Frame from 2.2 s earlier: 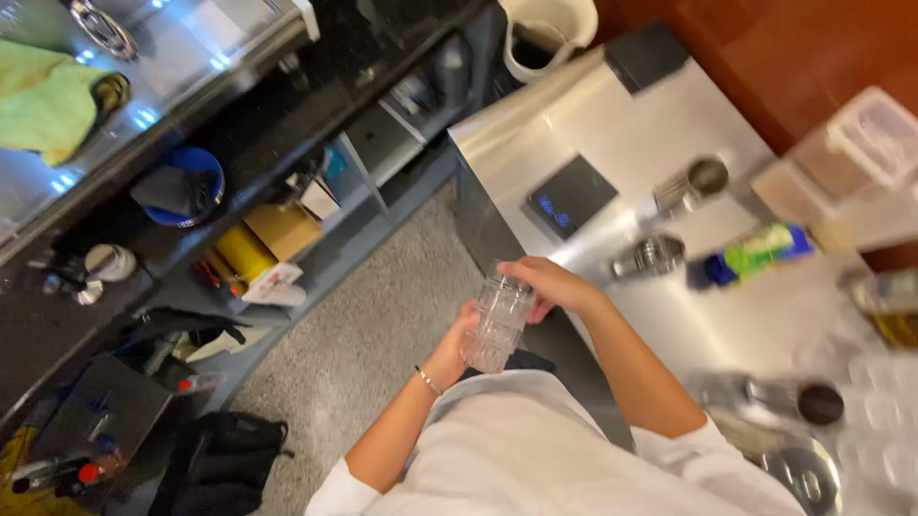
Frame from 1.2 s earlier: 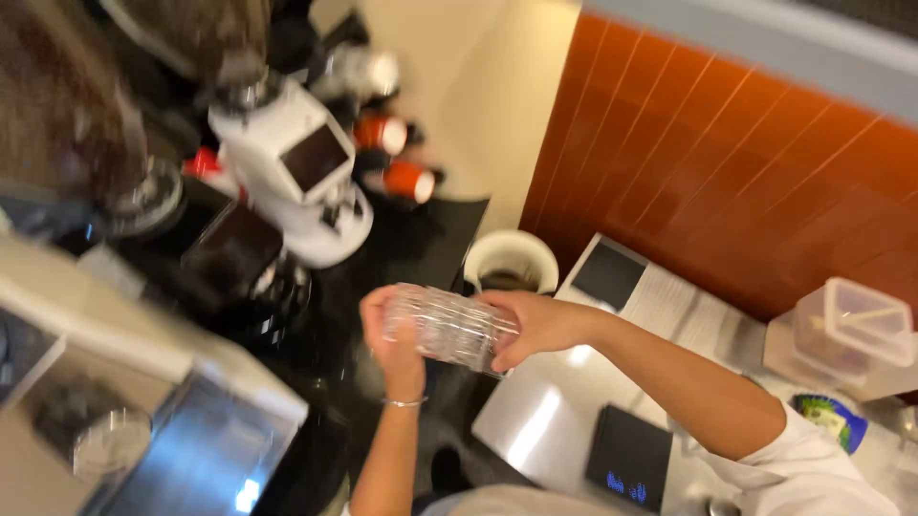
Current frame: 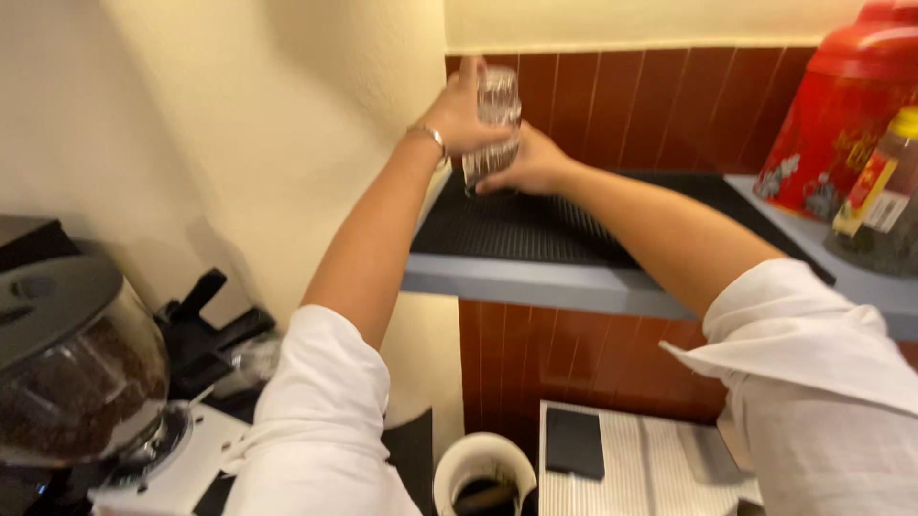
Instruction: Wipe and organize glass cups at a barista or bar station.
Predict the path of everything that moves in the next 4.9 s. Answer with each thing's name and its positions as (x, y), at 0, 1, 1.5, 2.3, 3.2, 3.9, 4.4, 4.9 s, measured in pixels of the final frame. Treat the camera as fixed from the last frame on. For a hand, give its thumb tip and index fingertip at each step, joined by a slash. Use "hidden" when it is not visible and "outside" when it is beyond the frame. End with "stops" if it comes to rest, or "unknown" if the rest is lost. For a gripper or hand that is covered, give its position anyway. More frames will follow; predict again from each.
left hand: (511, 133)/(484, 57) (467, 151)/(477, 81) (476, 157)/(486, 79) (533, 201)/(524, 219) outside outside outside outside
right hand: (482, 189)/(480, 143) (465, 181)/(504, 133) (474, 183)/(504, 139) unknown

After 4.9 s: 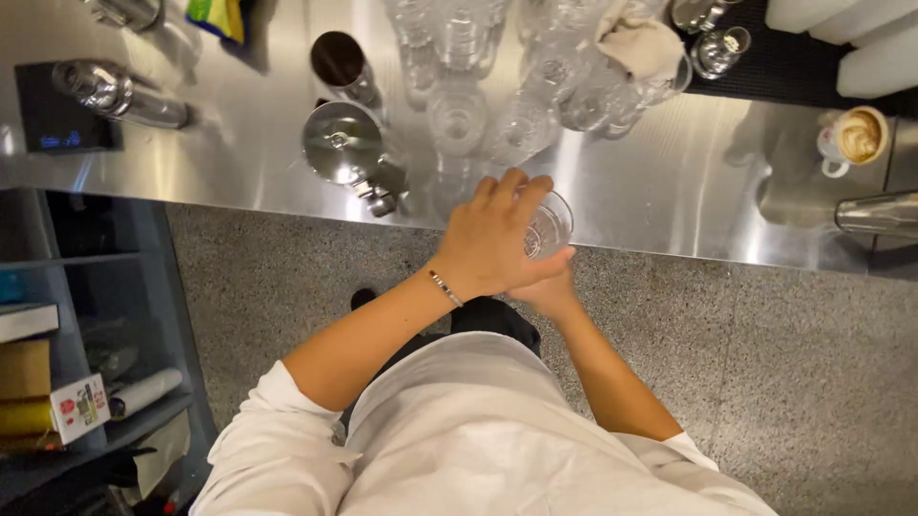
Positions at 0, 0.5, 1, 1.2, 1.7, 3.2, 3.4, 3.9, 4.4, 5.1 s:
stack of ribbed clear glasses: (542, 226) (181, 273) outside outside hidden hidden hidden hidden hidden hidden
left hand: (560, 258)/(544, 183) (142, 300)/(142, 269) outside outside unknown
right hand: (501, 280)/(519, 243) (236, 268)/(255, 203) outside outside unknown

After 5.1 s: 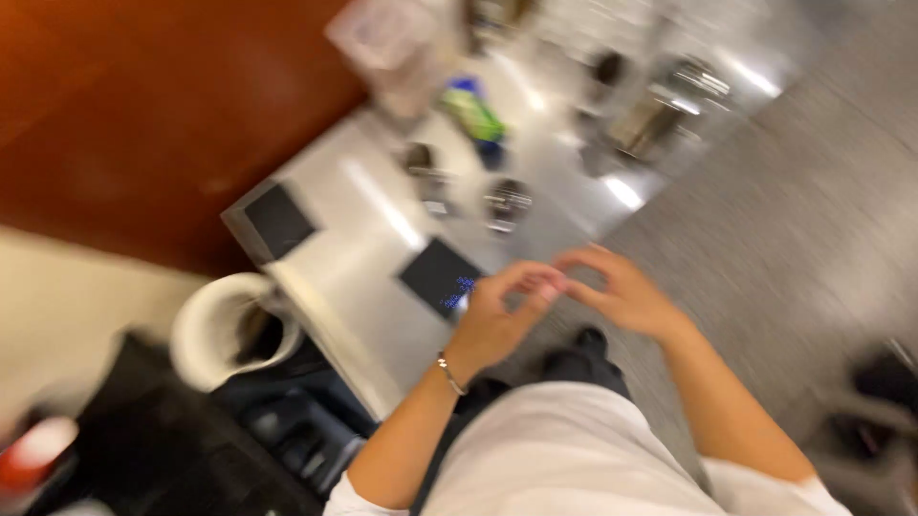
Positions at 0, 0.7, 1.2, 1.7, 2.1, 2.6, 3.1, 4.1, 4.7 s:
stack of ribbed clear glasses: hidden (705, 12) (705, 12) (683, 17) (747, 30) (833, 109) (764, 329) hidden outside
left hand: (555, 301)/(563, 282) (766, 163)/(744, 156) (722, 83)/(667, 77) (698, 62)/(643, 67) (748, 53)/(708, 59) (862, 137)/(785, 147) (761, 355)/(697, 358) unknown
right hand: (569, 289)/(561, 270) (857, 198)/(848, 184) (801, 73)/(808, 44) (732, 13)/outside (793, 12)/outside (883, 59)/(820, 48) (798, 283)/(756, 299) unknown

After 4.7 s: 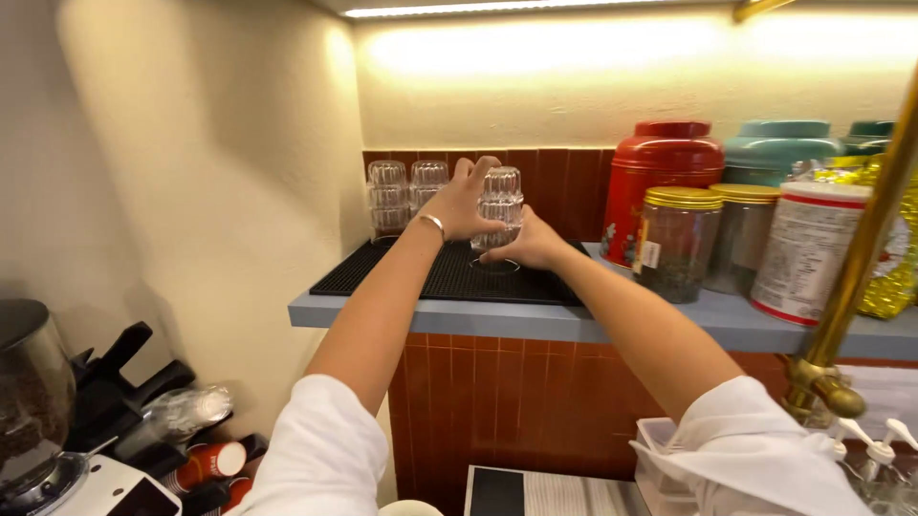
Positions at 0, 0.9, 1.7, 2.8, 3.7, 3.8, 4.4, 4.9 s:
left hand: (508, 235)/(494, 171) (481, 224)/(491, 174) (495, 188)/(496, 203) outside outside outside outside outside
right hand: (488, 264)/(503, 214) (473, 255)/(511, 215) (510, 254)/(542, 224) outside outside outside outside outside

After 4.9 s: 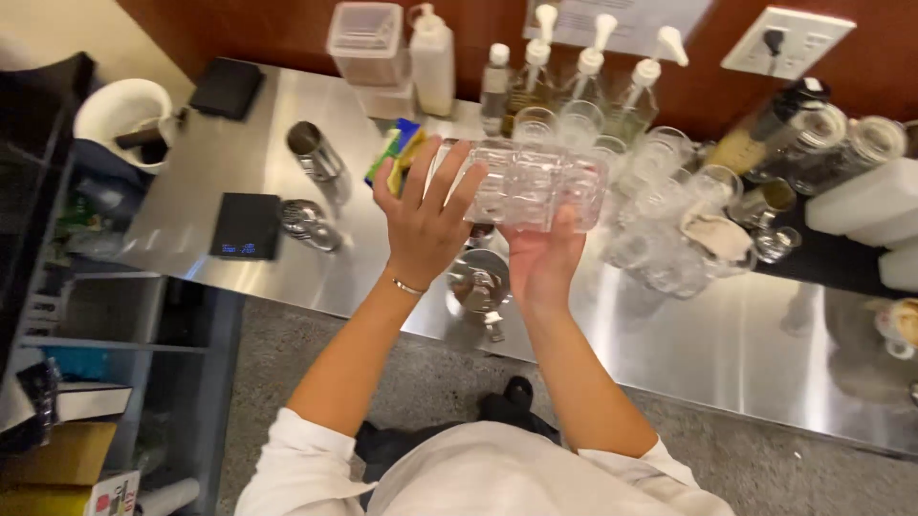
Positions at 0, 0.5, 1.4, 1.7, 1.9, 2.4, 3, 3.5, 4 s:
stack of ribbed clear glasses: (516, 186) (97, 220) outside outside outside outside outside outside outside
left hand: (462, 193)/(483, 161) (80, 215)/outside outside outside outside outside outside outside outside
right hand: (567, 210)/(555, 172) (79, 251)/(147, 193) outside outside outside outside outside outside outside

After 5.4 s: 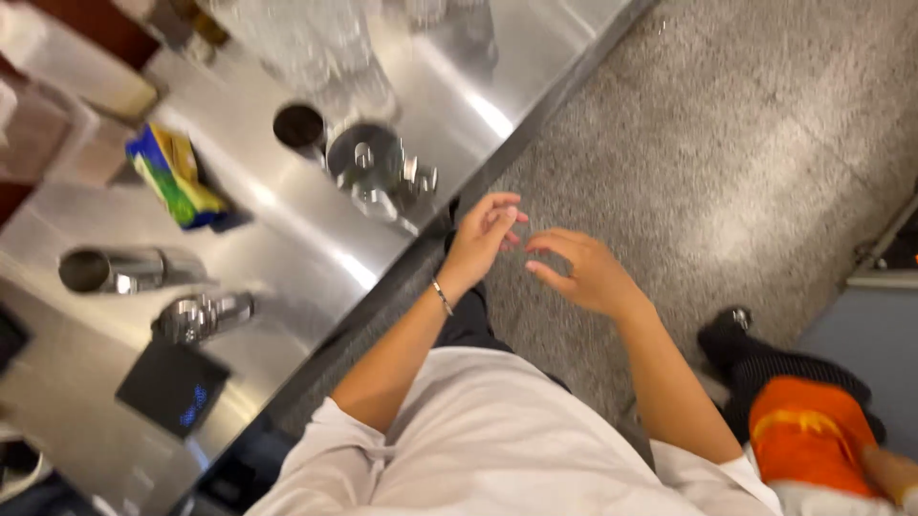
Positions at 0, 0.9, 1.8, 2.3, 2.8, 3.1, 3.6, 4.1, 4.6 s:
single ribbed clear glass: hidden (423, 8) (462, 23) (492, 82) (568, 14) (591, 41) outside outside outside
beige wiping cloth: hidden outside outside (529, 35) (581, 58) (648, 6) outside outside outside
left hand: (513, 216)/(520, 204) (448, 25)/(380, 7) (490, 32)/(431, 13) (471, 64)/(478, 63) (567, 6)/(555, 8) (575, 6)/(597, 22) outside outside outside
right hand: (530, 269)/(533, 251) outside outside (550, 61)/(522, 35) (576, 38)/(564, 52) (643, 45)/(632, 7) outside outside outside

